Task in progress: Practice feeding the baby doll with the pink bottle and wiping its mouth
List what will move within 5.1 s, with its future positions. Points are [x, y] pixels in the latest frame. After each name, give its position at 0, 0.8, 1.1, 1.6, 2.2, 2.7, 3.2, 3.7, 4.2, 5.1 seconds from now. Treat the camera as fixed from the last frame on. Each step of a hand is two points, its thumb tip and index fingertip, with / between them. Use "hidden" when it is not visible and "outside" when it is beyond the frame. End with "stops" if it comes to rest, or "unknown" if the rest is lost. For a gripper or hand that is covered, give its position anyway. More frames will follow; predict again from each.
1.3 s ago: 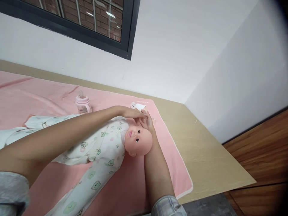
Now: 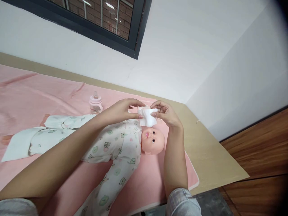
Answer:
white tissue: [148, 116] [147, 118] [141, 122] [142, 137] [142, 137] [141, 136] [142, 133] [143, 131] stops
left hand: [144, 116]/[145, 107] [149, 116]/[146, 116] [145, 117]/[143, 117] [145, 135]/[144, 136] [143, 135]/[143, 137] [142, 133]/[143, 135] [142, 129]/[145, 130] [143, 128]/[146, 130] [143, 129]/[149, 133] [144, 127]/[148, 130]
right hand: [152, 115]/[152, 108] [146, 106]/[148, 94] [148, 110]/[153, 96] [149, 116]/[149, 110] [148, 120]/[149, 116] [149, 120]/[149, 116] [149, 119]/[149, 116] stops

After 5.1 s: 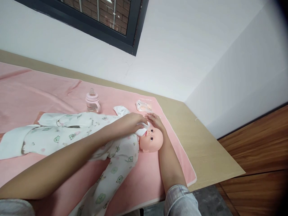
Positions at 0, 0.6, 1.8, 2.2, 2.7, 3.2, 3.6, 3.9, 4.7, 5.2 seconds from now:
left hand: [142, 125]/[146, 128] [140, 133]/[142, 135] [141, 128]/[143, 129] [141, 126]/[145, 129] [144, 130]/[148, 132] [143, 127]/[148, 130] [141, 130]/[142, 132] [142, 132]/[143, 135] [141, 130]/[142, 132] [141, 128]/[143, 128]

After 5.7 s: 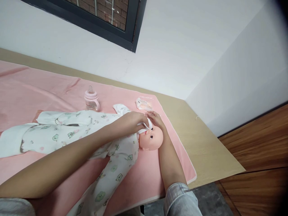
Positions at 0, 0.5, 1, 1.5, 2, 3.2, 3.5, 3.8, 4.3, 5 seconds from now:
white tissue: [145, 127] [146, 127] [135, 105] [133, 110] [152, 105] [146, 104] stops
pink baby bottle: [91, 100] [91, 100] [91, 100] [91, 100] [91, 100] [89, 99] [91, 99] [92, 99] [91, 99] [107, 90]
clear bottle cap: hidden hidden hidden hidden hidden [158, 113] [158, 115] [158, 115] [159, 116] [162, 101]
left hand: [143, 126]/[148, 130] [142, 125]/[147, 129] [132, 108]/[136, 109] [132, 107]/[134, 105] [92, 81]/[93, 81] [92, 102]/[92, 91] [91, 103]/[93, 95] [92, 103]/[92, 95] [94, 103]/[92, 96] [113, 96]/[115, 83]
right hand: [149, 114]/[148, 112] [149, 114]/[148, 112] [154, 105]/[152, 104] [140, 114]/[134, 115] [155, 107]/[153, 103] [158, 113]/[159, 109] [156, 117]/[162, 112] [156, 118]/[161, 112] [156, 118]/[162, 112] [157, 103]/[164, 95]

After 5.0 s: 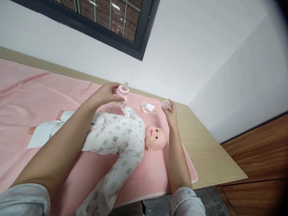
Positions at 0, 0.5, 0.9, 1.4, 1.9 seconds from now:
pink baby bottle: [122, 95] [143, 109] [142, 107] [146, 108] [168, 106]
clear bottle cap: [166, 105] [155, 101] [149, 96] [151, 97] [172, 100]
left hand: [125, 100]/[126, 89] [146, 116]/[148, 93] [145, 112]/[145, 90] [149, 113]/[147, 91] [146, 119]/[152, 108]
right hand: [162, 107]/[168, 100] [151, 109]/[160, 90] [157, 106]/[159, 92] [143, 115]/[152, 95] [163, 109]/[174, 102]

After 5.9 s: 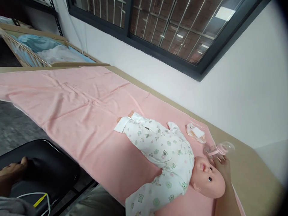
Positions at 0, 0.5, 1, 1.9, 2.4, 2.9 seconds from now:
pink baby bottle: hidden [217, 149] [219, 148] [229, 142] [212, 142] [204, 137]
clear bottle cap: hidden [227, 147] [227, 145] [240, 137] [224, 130] [215, 131]

